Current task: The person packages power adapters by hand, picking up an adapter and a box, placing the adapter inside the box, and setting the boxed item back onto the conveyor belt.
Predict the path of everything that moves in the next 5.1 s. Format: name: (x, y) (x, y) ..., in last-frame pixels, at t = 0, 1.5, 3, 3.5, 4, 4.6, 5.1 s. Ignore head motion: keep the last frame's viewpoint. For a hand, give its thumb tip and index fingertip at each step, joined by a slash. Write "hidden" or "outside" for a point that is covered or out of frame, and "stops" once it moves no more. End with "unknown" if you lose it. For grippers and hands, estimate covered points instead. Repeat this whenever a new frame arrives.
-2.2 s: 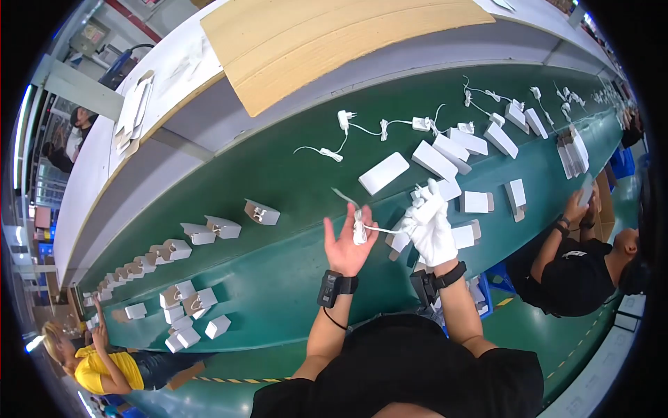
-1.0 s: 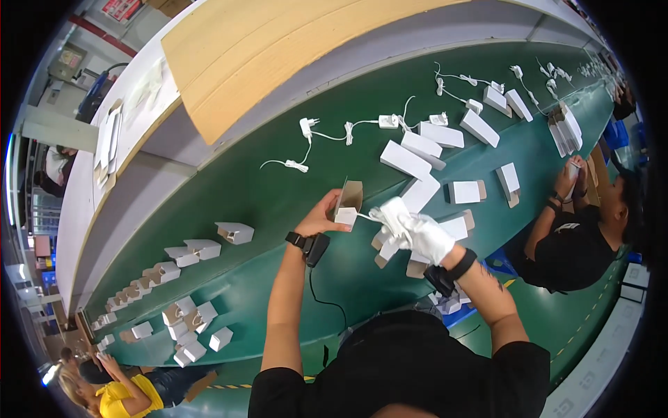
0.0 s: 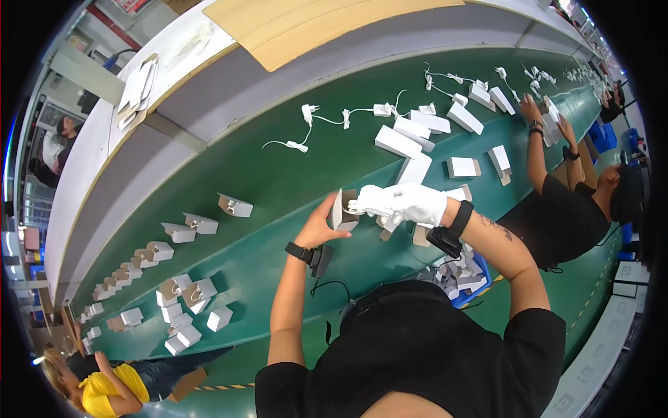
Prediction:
white cardboard box: (344, 210) (244, 203) stops
white cardboard box: (398, 142) (398, 142) (366, 202) (353, 202) (282, 183) stops
white cardboard box: (413, 133) (413, 133) (413, 133) (413, 133) (413, 133) (413, 133) (349, 174)
white power adapter with cord: (372, 200) (245, 214) hidden hidden hidden hidden hidden
white power adapter with cord: (308, 113) hidden (373, 213) (355, 209) (285, 199) hidden hidden
white power adapter with cord: (382, 110) (382, 110) (382, 110) (382, 110) (340, 141) (395, 217) (414, 193)
left hand: (353, 236)/(342, 190) (277, 242)/(269, 234) (355, 233)/(359, 202) (364, 229)/(356, 200) (292, 218)/(266, 210) (344, 198)/(353, 190) (341, 172)/(332, 157)
right hand: (384, 201)/(369, 203) (274, 148)/(281, 129) (378, 205)/(370, 206) (363, 217)/(357, 209) (339, 155)/(342, 141) (384, 236)/(383, 212) (407, 208)/(410, 190)

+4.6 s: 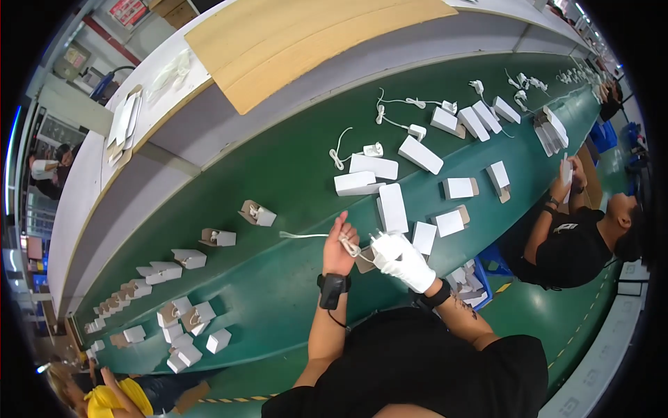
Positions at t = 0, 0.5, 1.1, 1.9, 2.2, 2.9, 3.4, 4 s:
white cardboard box: (356, 184) (345, 191) (356, 208) (370, 235) (278, 208) (256, 217) stops
white cardboard box: (374, 167) (374, 167) (374, 167) (374, 167) (374, 167) (374, 167) (374, 167) (328, 196)
white power adapter with cord: (384, 248) (411, 217) (414, 216) (382, 229) (281, 210) hidden hidden hidden
white power adapter with cord: (373, 150) (373, 150) (373, 150) (373, 150) (373, 150) (368, 160) (378, 239) (407, 207)
left hand: (336, 219)/(347, 210) (338, 188)/(328, 172) (341, 225)/(338, 204) (377, 247)/(370, 217) (305, 223)/(281, 208) (350, 241)/(379, 243) (350, 216)/(365, 205) (327, 213)/(318, 183)
right hand: (375, 264)/(376, 237) (404, 231)/(409, 210) (405, 225)/(417, 198) (377, 234)/(371, 230) (364, 165)/(361, 158) (365, 163)/(369, 153) (382, 246)/(375, 231) (402, 217)/(408, 201)

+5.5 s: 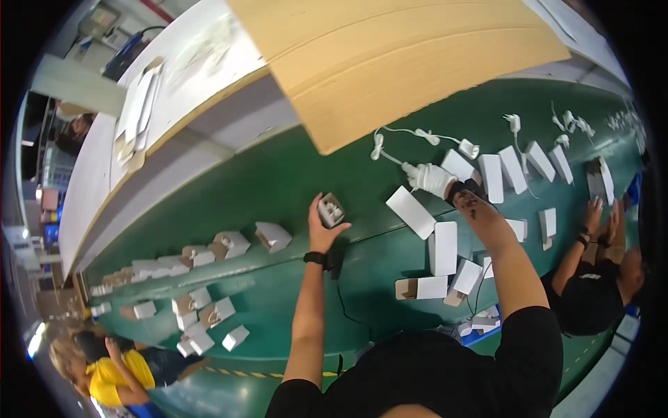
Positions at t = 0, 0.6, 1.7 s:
white cardboard box: (331, 210) (311, 247) (311, 247)
white cardboard box: (410, 212) (410, 212) (391, 219)
white power adapter with cord: (412, 172) (469, 252) (465, 302)
left hand: (348, 222)/(323, 197) (428, 247)/(460, 253) (384, 235)/(392, 200)
right hand: (413, 180)/(409, 173) (470, 261)/(468, 233) (471, 287)/(437, 291)

